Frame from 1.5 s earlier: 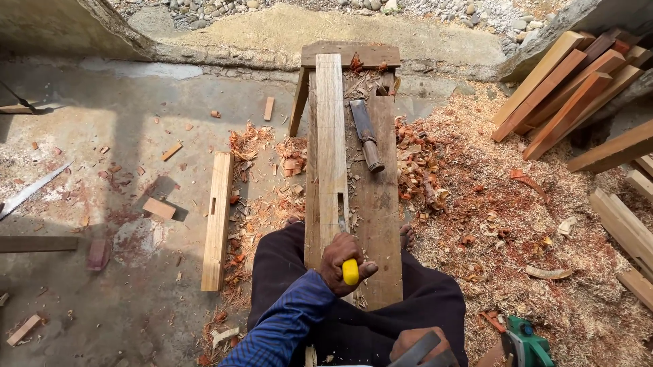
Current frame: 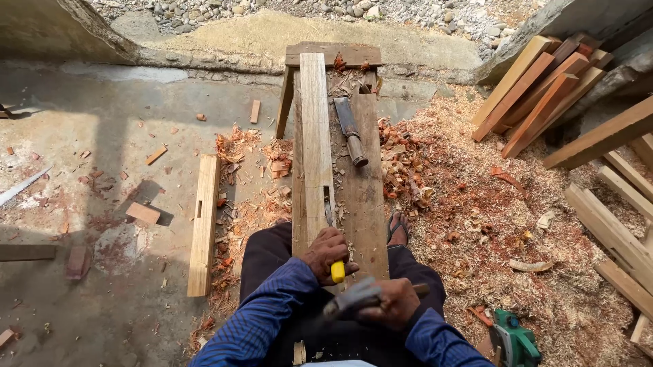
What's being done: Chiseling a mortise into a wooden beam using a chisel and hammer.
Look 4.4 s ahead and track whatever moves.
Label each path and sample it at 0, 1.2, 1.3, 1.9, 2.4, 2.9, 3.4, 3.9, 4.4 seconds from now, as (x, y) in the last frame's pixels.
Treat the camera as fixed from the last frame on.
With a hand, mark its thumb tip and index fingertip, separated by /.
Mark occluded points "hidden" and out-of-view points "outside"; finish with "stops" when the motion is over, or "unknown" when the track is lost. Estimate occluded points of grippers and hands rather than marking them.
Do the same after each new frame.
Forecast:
yellow-handled chisel: (337, 266) (334, 250) (340, 267) (336, 261) (335, 272) (335, 269) (335, 268) (337, 261) (330, 219)
claw hammer with wooden handle: (375, 298) (361, 308) (361, 318) (358, 303) (357, 299) (371, 325) (360, 289) (367, 282) (368, 294)
left hand: (351, 267)/(343, 261) (360, 256)/(338, 248) (365, 275)/(343, 264) (357, 268)/(342, 260) (354, 276)/(343, 269) (356, 269)/(341, 261) (348, 264)/(340, 258) (353, 266)/(344, 254) (354, 222)/(337, 221)
right hand: (358, 315)/(360, 297) (355, 322)/(364, 316) (357, 331)/(362, 322) (353, 321)/(356, 312) (354, 320)/(361, 306) (356, 331)/(368, 309) (354, 305)/(370, 293) (357, 299)/(371, 288) (362, 307)/(370, 301)

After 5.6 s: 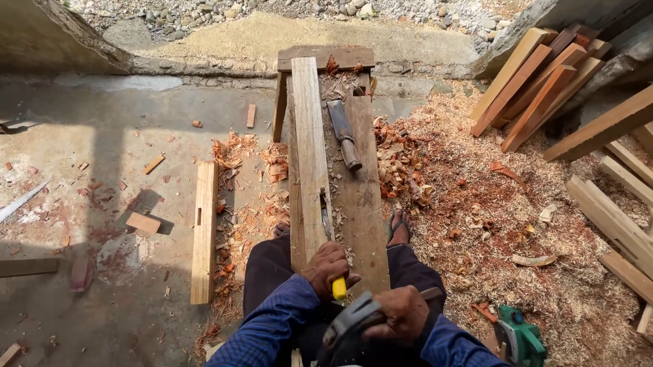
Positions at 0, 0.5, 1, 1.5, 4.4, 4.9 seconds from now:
yellow-handled chisel: (338, 282) (337, 272) (337, 273) (341, 219) (329, 218) (302, 134)
claw hammer with wooden handle: (373, 316) (373, 287) (377, 316) (401, 306) hidden (439, 194)
left hand: (357, 283)/(343, 275) (352, 273)/(342, 266) (352, 273)/(344, 265) (362, 213)/(345, 216) (354, 214)/(341, 217) (319, 128)/(314, 125)
right hand: (365, 329)/(372, 308) (364, 313)/(376, 297) (364, 319)/(375, 302) (397, 320)/(407, 321) unknown

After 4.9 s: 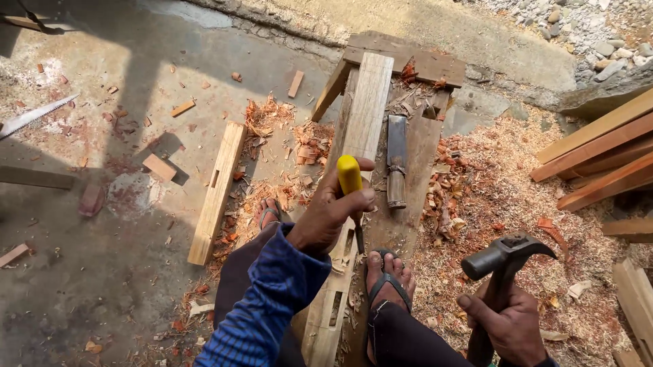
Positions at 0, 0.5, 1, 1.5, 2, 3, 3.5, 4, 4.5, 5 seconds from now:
yellow-handled chisel: (352, 189) (349, 172) (344, 182) (336, 227) (304, 289) (368, 155) (364, 161) (364, 158) (373, 155) (370, 154)
claw hammer with wooden handle: (499, 287) (469, 243) (483, 247) (441, 257) (398, 273) (466, 74) (502, 85) (475, 181) (506, 96) (501, 101)
left hand: (377, 193)/(371, 177) (381, 172)/(359, 161) (369, 183)/(361, 182) (363, 238)/(354, 233) (337, 281)/(328, 287) (389, 149)/(380, 159) (386, 159)/(378, 167) (390, 152)/(376, 167) (395, 153)/(387, 159) (391, 153)/(382, 161)
right hand: (466, 296)/(477, 307) (442, 254)/(454, 263) (463, 261)/(469, 256) (425, 293)/(419, 248) (390, 297)/(386, 277) (435, 91)/(447, 95) (472, 48)/(481, 51) (450, 194)/(462, 190) (474, 106)/(489, 102) (475, 68)/(483, 73)

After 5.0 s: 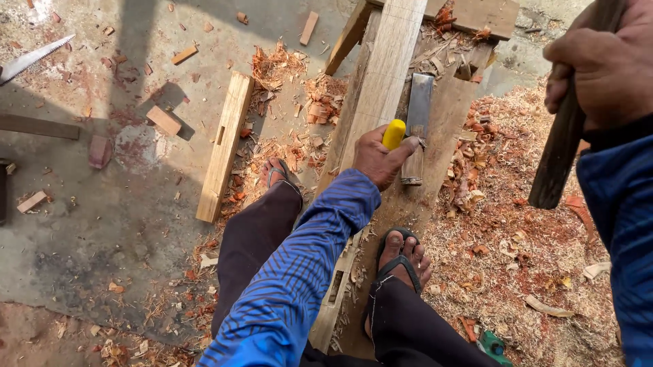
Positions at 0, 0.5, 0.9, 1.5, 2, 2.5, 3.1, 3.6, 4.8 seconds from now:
yellow-handled chisel: (392, 138) (388, 139) (385, 143) (380, 146) (380, 143) (357, 299) (365, 151) (378, 159) (375, 149)
claw hammer with wooden handle: (576, 102) (556, 86) (627, 102) (540, 83) (451, 126) (456, 225) (443, 235) (466, 197) (599, 109)
left hand: (417, 141)/(405, 147) (408, 146)/(398, 149) (404, 147)/(391, 153) (399, 149)/(389, 157) (398, 146)/(386, 153) (391, 296)/(364, 293) (394, 150)/(386, 162) (407, 161)/(393, 170) (393, 148)/(386, 154)
right hand: (553, 49)/(562, 59) (501, 92)/(508, 92) (595, 68)/(602, 61) (506, 76)/(523, 69) (439, 153)/(445, 146) (424, 227)/(435, 225) (412, 247)/(424, 241) (437, 217)/(451, 205) (513, 91)/(533, 74)

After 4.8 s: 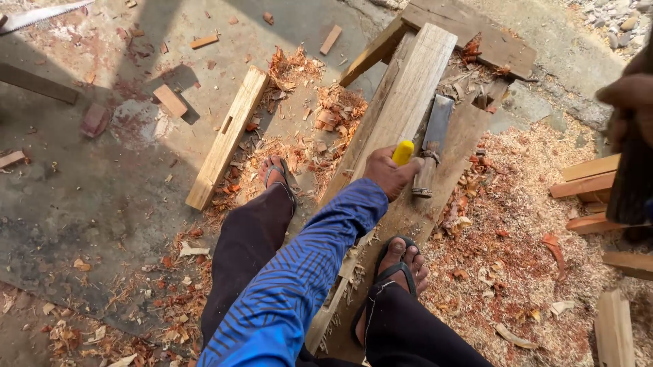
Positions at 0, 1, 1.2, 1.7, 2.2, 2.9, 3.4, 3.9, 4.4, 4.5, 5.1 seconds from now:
yellow-handled chisel: (401, 155) (380, 243) (354, 283) (418, 171) (426, 156) (417, 192) (427, 153) (420, 145) (412, 151) (413, 155) (408, 156)
claw hammer with wooden handle: (635, 153) (444, 215) (427, 246) (460, 242) (611, 219) hidden hidden hidden outside (642, 170) (463, 178)
left hand: (420, 157)/(411, 162) (412, 246)/(390, 246) (392, 287)/(366, 282) (449, 180)/(425, 187) (449, 166)/(435, 170) (444, 201)/(421, 200) (448, 165)/(433, 170) (438, 163)/(426, 168) (433, 161)/(419, 168) (433, 161)/(419, 168) (422, 165)/(413, 168)
right hand: (555, 122)/(576, 110) (422, 249)/(429, 238) (408, 270)/(414, 258) (432, 254)/(437, 248) (587, 177)/(611, 180) unknown

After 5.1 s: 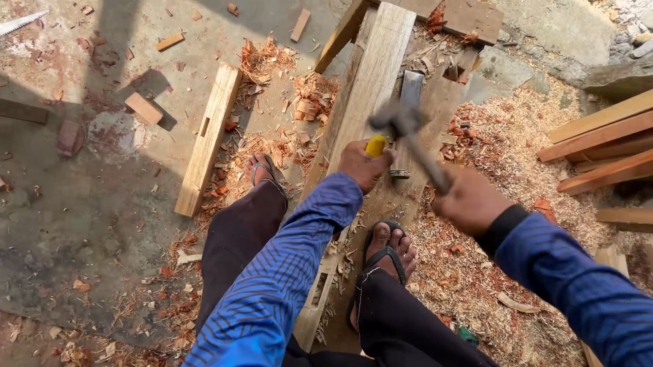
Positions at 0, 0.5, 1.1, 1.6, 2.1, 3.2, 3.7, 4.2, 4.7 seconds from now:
yellow-handled chisel: (374, 147) (373, 151) (378, 162) (382, 130) (377, 141) (371, 131) (377, 162) (371, 140) (369, 146)
claw hammer with wooden handle: (426, 163) (417, 176) (452, 234) (453, 228) (470, 204) (539, 114) (458, 124) (410, 156) (409, 157)
left hand: (389, 154)/(382, 158) (391, 158)/(381, 166) (403, 170)/(386, 178) (412, 138)/(403, 144) (404, 143)/(395, 150) (393, 133)/(386, 138) (406, 176)/(392, 179) (393, 150)/(389, 147) (389, 154)/(384, 151)
right hand: (452, 180)/(458, 173) (435, 199)/(437, 184) (430, 264)/(439, 257) (428, 255)/(438, 248) (441, 235)/(455, 226) (485, 104)/(499, 103) (445, 174)/(455, 159) (432, 180)/(443, 167) (435, 181)/(444, 169)

